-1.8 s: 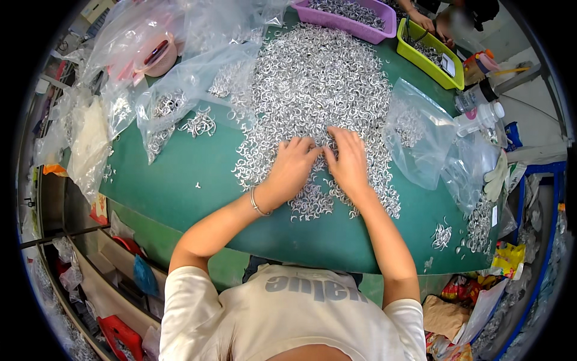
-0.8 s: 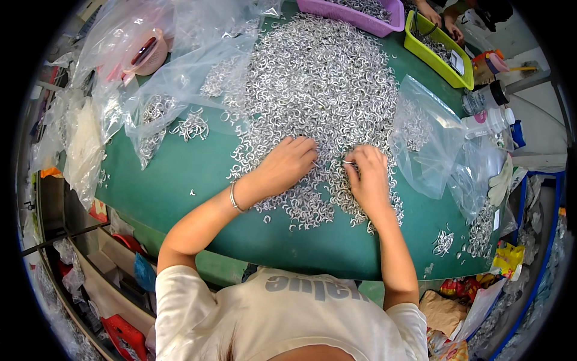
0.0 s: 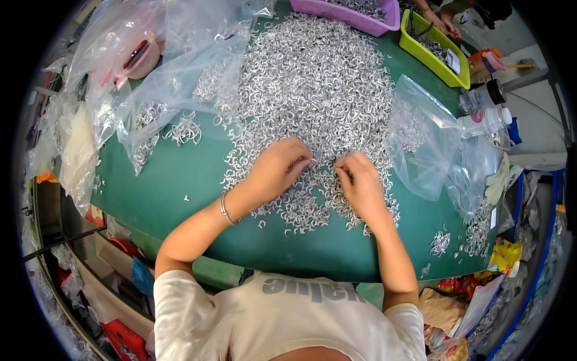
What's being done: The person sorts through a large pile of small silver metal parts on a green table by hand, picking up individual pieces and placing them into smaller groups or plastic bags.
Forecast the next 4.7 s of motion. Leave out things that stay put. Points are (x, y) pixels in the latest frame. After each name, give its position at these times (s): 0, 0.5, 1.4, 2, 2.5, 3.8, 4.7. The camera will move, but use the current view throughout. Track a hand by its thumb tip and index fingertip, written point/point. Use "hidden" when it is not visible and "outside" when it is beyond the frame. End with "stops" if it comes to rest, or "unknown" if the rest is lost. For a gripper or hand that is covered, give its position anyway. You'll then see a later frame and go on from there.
curved silver metal piece: (338, 167) (333, 186) (331, 218) (445, 232) hidden hidden hidden
curved silver metal piece: (312, 160) (317, 185) (327, 203) hidden hidden hidden hidden
curved silver metal piece: hidden hidden hidden hidden hidden (331, 160) (310, 142)
left hand: (306, 162)/(310, 157) (318, 192)/(325, 180) (326, 215)/(338, 200) (314, 180)/(319, 177) (306, 137)/(313, 132) (289, 152)/(293, 142) (292, 169)/(291, 162)
right hand: (336, 170)/(337, 165) (331, 187)/(327, 190) (336, 208)/(326, 207) (432, 233)/(435, 226) (349, 184)/(354, 164) (329, 164)/(330, 157) (310, 144)/(315, 144)

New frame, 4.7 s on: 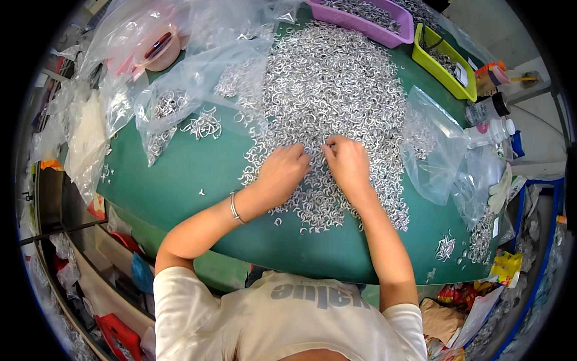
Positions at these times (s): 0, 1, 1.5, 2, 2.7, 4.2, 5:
bunch of curved silver metal pieces: hidden hidden hidden hidden hidden (372, 191) (390, 225)
curved silver metal piece: (326, 145) (341, 200) (382, 227) (389, 233) hidden hidden hidden
left hand: (309, 169)/(308, 163) (306, 169)/(304, 167) (315, 169)/(316, 168) (314, 186)/(323, 183) (304, 161)/(305, 158) (315, 185)/(318, 182) (326, 190)/(328, 187)
right hand: (327, 146)/(331, 147) (345, 195)/(340, 196) (387, 226)/(378, 226) (391, 233)/(387, 229) (357, 196)/(365, 179) (372, 194)/(376, 184) (391, 229)/(392, 221)

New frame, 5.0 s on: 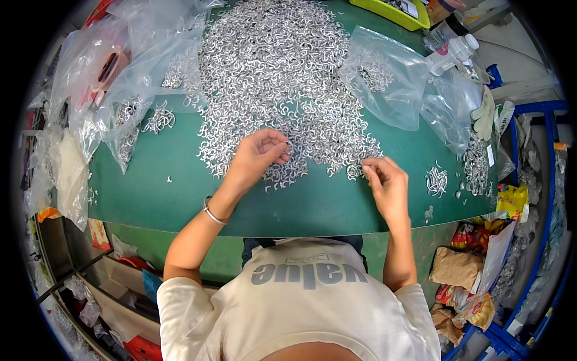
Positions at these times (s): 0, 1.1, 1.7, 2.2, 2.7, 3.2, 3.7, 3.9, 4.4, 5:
small silver metal fragment: (170, 180) (170, 180) (170, 180) (170, 180) (170, 180) (170, 180) (170, 180) (174, 184) (176, 171) (220, 169)
bunch of curved silver metal pieces: (365, 166) (353, 170) (358, 161) (322, 163) (332, 164) (331, 181) (330, 185) (324, 181) (320, 183) (306, 186)
curved silver metal piece: (288, 147) (297, 155) (297, 162) (305, 165) (292, 160) (160, 153) hidden hidden hidden hidden
left hand: (284, 145)/(286, 141) (292, 153)/(295, 148) (292, 152)/(296, 151) (305, 171)/(311, 162) (280, 158)/(290, 153) (153, 154)/(156, 148) (164, 153)/(158, 145) (184, 179)/(177, 170) (177, 169)/(177, 160) (222, 168)/(220, 156)
right hand: (367, 171)/(366, 162) (352, 174)/(359, 170) (353, 163)/(358, 165) (311, 162)/(310, 158) (336, 150)/(329, 152) (324, 163)/(319, 173) (326, 164)/(316, 173) (325, 164)/(314, 170) (318, 172)/(310, 173) (306, 188)/(295, 181)

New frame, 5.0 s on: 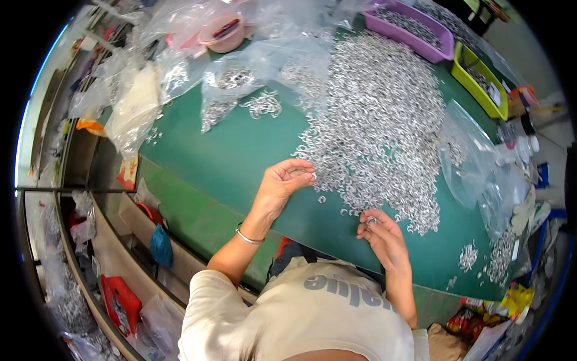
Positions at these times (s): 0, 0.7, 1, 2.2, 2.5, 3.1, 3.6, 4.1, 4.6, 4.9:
bunch of curved silver metal pieces: (371, 221) (366, 218) (360, 214) hidden hidden hidden hidden hidden hidden hidden
left hand: (308, 176)/(310, 165) (363, 201)/(381, 207) (361, 198)/(377, 200) (308, 138)/(310, 124) (363, 200)/(379, 180) (376, 212)/(386, 199) (376, 215)/(384, 210) (363, 179)/(371, 170) stops
right hand: (371, 223)/(364, 214) (381, 227)/(371, 205) (402, 222)/(393, 212) (404, 218)/(409, 207) (369, 211)/(387, 186) (398, 214)/(405, 203) (403, 216)/(410, 207) (379, 181)/(386, 161) (385, 166)/(387, 159) (388, 164)/(385, 156)

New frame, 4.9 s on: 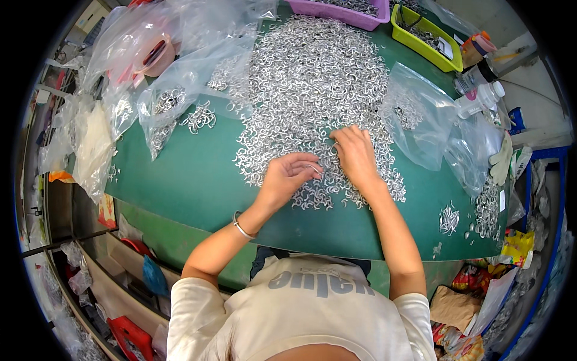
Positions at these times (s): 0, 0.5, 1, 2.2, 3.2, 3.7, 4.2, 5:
curved silver metal piece: (316, 171) (311, 173) (202, 150) hidden hidden hidden hidden hidden
curved silver metal piece: (334, 142) (342, 165) (343, 186) (439, 214) hidden hidden hidden hidden
left hand: (311, 170)/(316, 159) (304, 169)/(311, 167) (196, 144)/(198, 142) (312, 185)/(318, 161) (308, 195)/(318, 179) (297, 205)/(307, 187) (292, 203)/(311, 187) (293, 212)/(308, 198)
right hand: (338, 145)/(333, 138) (343, 166)/(343, 157) (348, 186)/(348, 173) (436, 213)/(440, 207) (371, 189)/(378, 175) (341, 223)/(343, 201) (349, 214)/(362, 188) (351, 224)/(358, 201)

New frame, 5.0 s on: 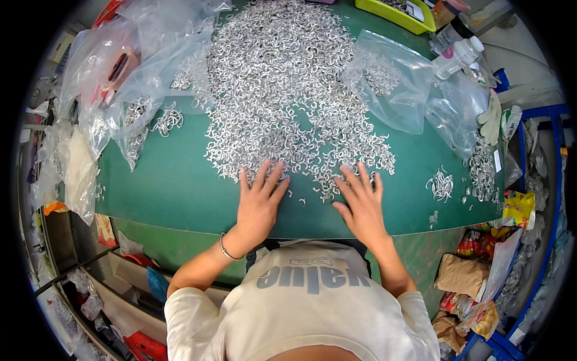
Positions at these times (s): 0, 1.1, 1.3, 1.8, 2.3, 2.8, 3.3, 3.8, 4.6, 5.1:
curved silver metal piece: hidden hidden hidden hidden (369, 135) (364, 156) (342, 183) (237, 170) (175, 137) hidden
left hand: (274, 199)/(287, 182) (315, 199)/(328, 177) (297, 186)/(307, 167) (321, 206)/(339, 189) (309, 200)/(321, 187) (327, 191)/(333, 174) (328, 192)/(329, 184) (230, 165)/(231, 162) (172, 134)/(172, 133) (278, 47)/(283, 45)
right hand: (336, 203)/(340, 177) (329, 202)/(332, 177) (352, 175)/(363, 150) (373, 155)/(376, 143) (374, 143)/(370, 132) (365, 157)/(367, 143) (346, 184)/(347, 167) (327, 200)/(323, 189) (363, 190)/(363, 179) (354, 188)/(357, 174)

